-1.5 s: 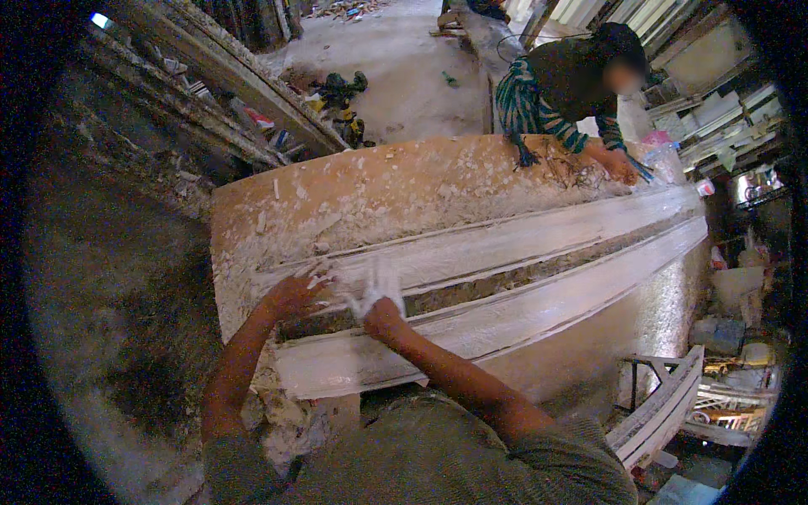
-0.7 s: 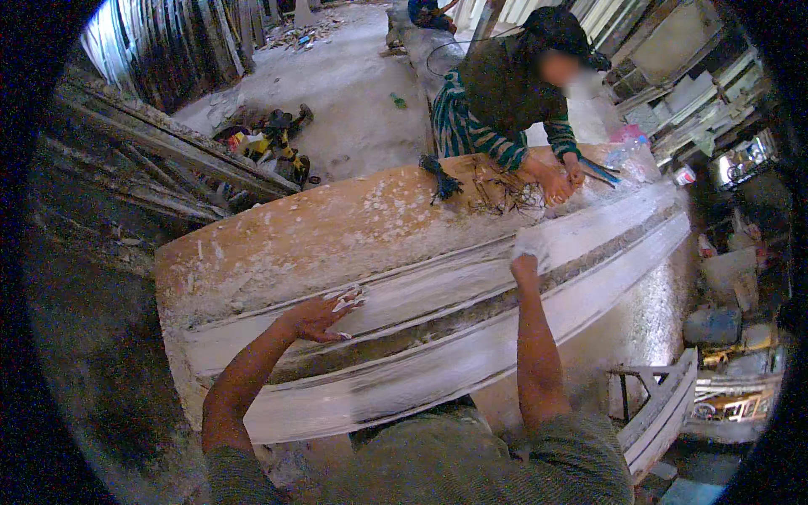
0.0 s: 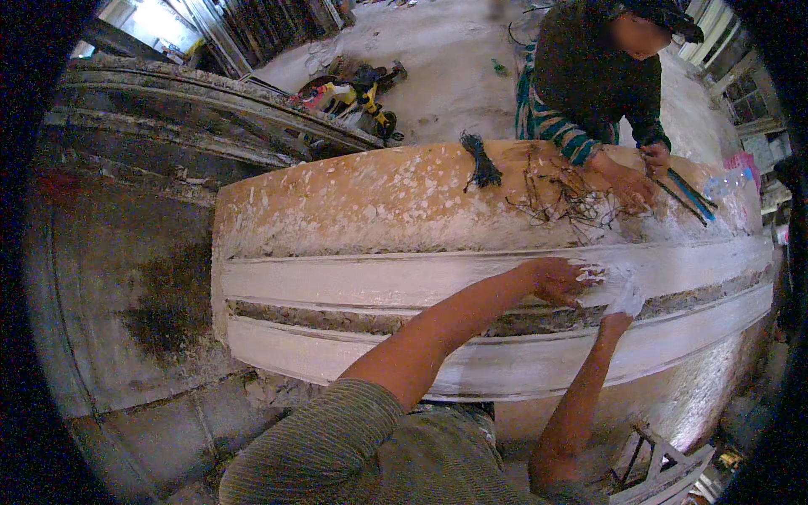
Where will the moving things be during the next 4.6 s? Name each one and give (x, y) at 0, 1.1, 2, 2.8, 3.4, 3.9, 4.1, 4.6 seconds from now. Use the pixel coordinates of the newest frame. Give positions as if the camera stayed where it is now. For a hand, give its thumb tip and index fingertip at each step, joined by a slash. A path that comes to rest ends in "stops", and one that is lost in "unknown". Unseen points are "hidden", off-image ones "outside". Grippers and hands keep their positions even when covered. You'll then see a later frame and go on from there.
left hand: (576, 310)/(598, 280) (389, 305)/(416, 270) (658, 300)/(674, 278) (342, 313)/(356, 295) (556, 308)/(575, 294) (631, 282)/(637, 268) (609, 295)/(612, 281) (669, 285)/(676, 270)
right hand: (622, 288)/(626, 280) (517, 269)/(530, 259) (686, 284)/(689, 281) (401, 314)/(444, 293) (591, 293)/(595, 296) (670, 283)/(670, 286) (661, 280)/(665, 281) (706, 276)/(706, 272)

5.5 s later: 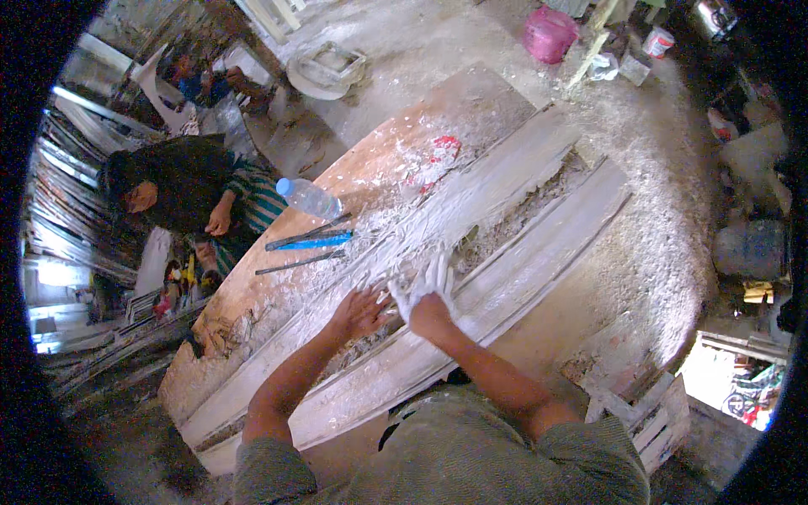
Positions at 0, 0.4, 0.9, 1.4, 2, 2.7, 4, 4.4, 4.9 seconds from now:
left hand: (391, 315)/(396, 291) (444, 260)/(443, 229) (320, 356)/(321, 328) (267, 401)/(261, 378) (299, 371)/(295, 342) (362, 333)/(367, 302) (300, 363)/(293, 327) (292, 387)/(295, 357) (304, 366)/(301, 333)
right hand: (397, 283)/(429, 259) (481, 224)/(486, 203) (348, 317)/(361, 285) (263, 391)/(261, 369) (413, 253)/(420, 252) (407, 271)/(416, 254) (338, 321)/(345, 297) (315, 338)/(321, 318) (355, 299)/(361, 296)

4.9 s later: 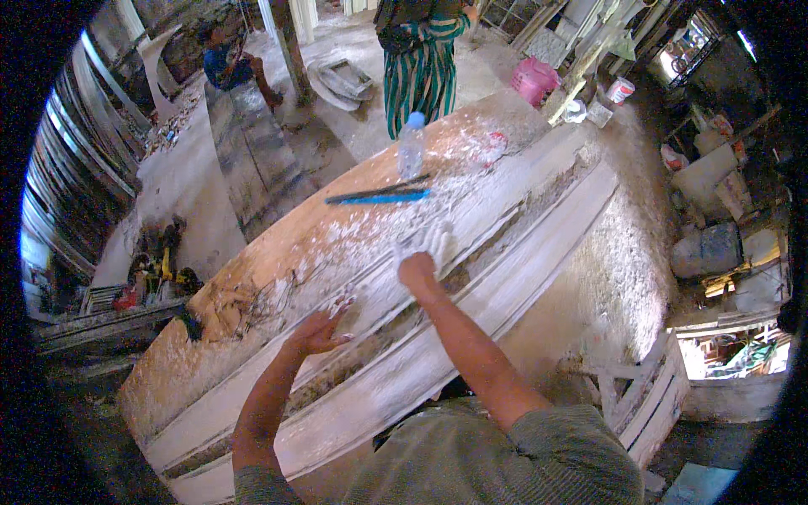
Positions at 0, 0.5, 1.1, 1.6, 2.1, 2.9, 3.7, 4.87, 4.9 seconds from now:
left hand: (349, 342)/(343, 307) (510, 206)/(498, 185) (440, 272)/(431, 242) (526, 194)/(519, 169) (571, 165)/(561, 153) (514, 219)/(504, 197) (369, 336)/(370, 315) (505, 217)/(502, 203) (508, 213)/(503, 199)
right hand: (402, 272)/(406, 271) (527, 178)/(524, 160) (479, 213)/(480, 213) (542, 182)/(544, 183) (573, 148)/(575, 144) (529, 179)/(531, 183) (422, 297)/(440, 265) (530, 196)/(527, 185) (530, 197)/(528, 188)

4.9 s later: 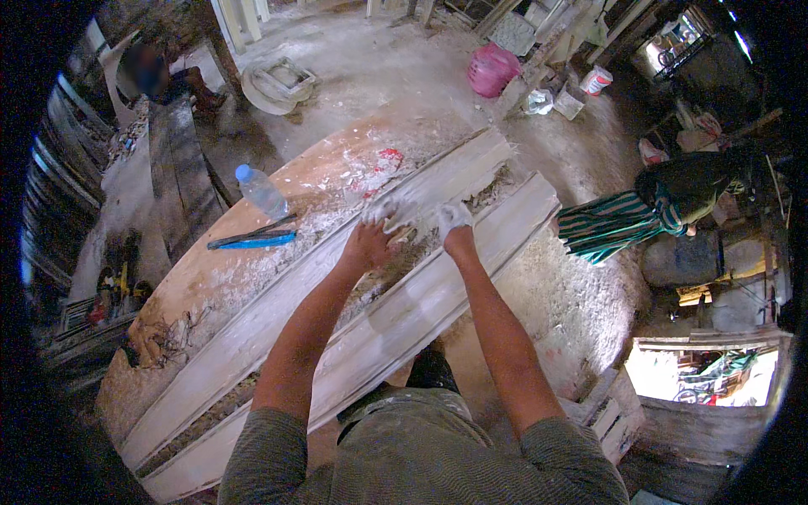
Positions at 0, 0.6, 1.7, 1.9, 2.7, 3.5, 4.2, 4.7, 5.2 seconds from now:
left hand: (398, 248)/(398, 228) (382, 269)/(384, 242) (458, 203)/(462, 190) (457, 198)/(458, 183) (498, 161)/(496, 126) (501, 127)/(495, 124) (420, 185)/(415, 189) (297, 282)/(295, 272) (277, 338)/(276, 321)
right hand: (434, 224)/(433, 211) (402, 252)/(417, 228) (484, 187)/(486, 187) (496, 166)/(497, 160) (498, 147)/(497, 150) (497, 153)/(509, 144) (462, 193)/(464, 194) (444, 199)/(446, 200) (359, 263)/(361, 262)

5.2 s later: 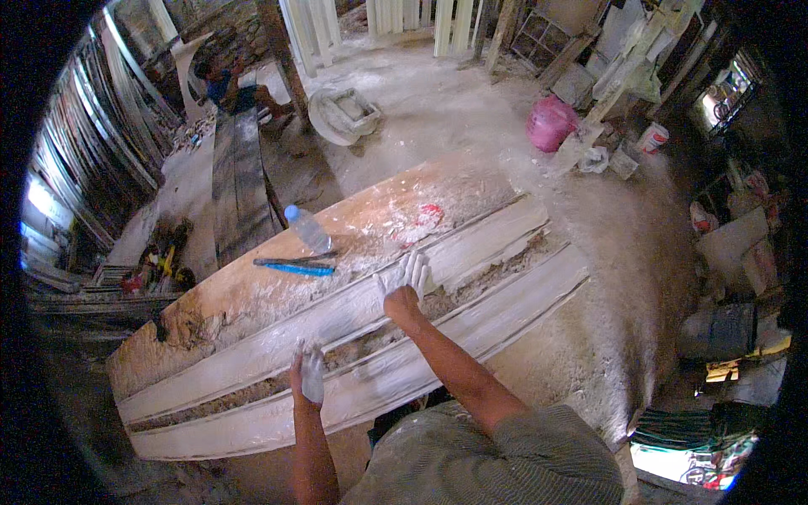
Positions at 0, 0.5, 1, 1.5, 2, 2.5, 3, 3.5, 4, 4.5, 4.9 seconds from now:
left hand: (299, 354)/(302, 340) (346, 343)/(349, 332) (344, 343)/(348, 335) (301, 374)/(305, 362) (336, 353)/(337, 341) (387, 337)/(381, 329) (400, 324)/(393, 316) (381, 343)/(377, 334) (383, 376)/(374, 367) (427, 393)/(413, 385) (460, 407)/(447, 400)
right hand: (391, 304)/(393, 303) (509, 225)/(512, 227) (401, 300)/(401, 283) (390, 282)/(395, 282) (513, 220)/(518, 200) (465, 280)/(485, 252) (507, 254)/(510, 260) (436, 301)/(442, 279) (410, 334)/(411, 296) (517, 251)/(503, 234) (475, 244)/(463, 240)

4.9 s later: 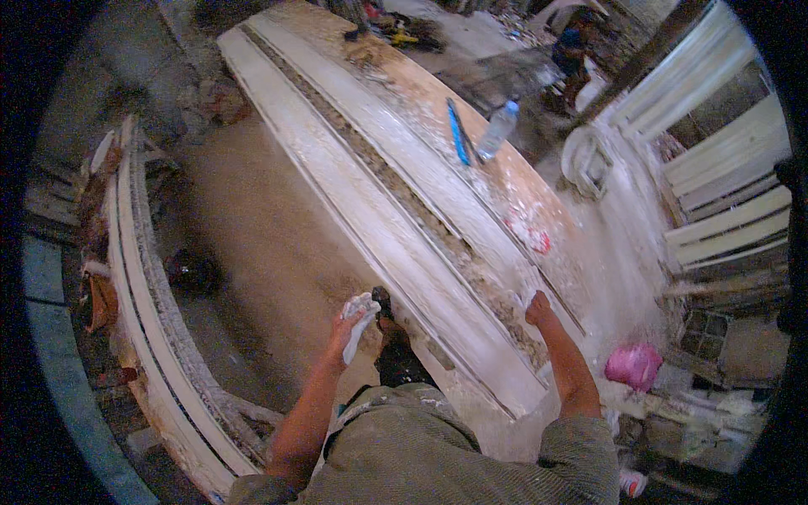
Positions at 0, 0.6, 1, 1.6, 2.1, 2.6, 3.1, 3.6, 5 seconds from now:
left hand: (362, 308)/(367, 295) (294, 233)/(299, 228) (304, 212)/(308, 213) (287, 134)/(294, 134) (242, 79)/(248, 80) (237, 45)/(241, 46) (237, 42)/(239, 46) (240, 41)/(249, 32) (284, 72)/(295, 75)
right hand: (523, 298)/(523, 285) (408, 184)/(411, 185) (404, 193)/(408, 195) (394, 164)/(395, 163) (336, 88)/(339, 83) (279, 52)/(279, 47) (249, 35)/(248, 28) (265, 55)/(266, 48) (337, 121)/(340, 128)

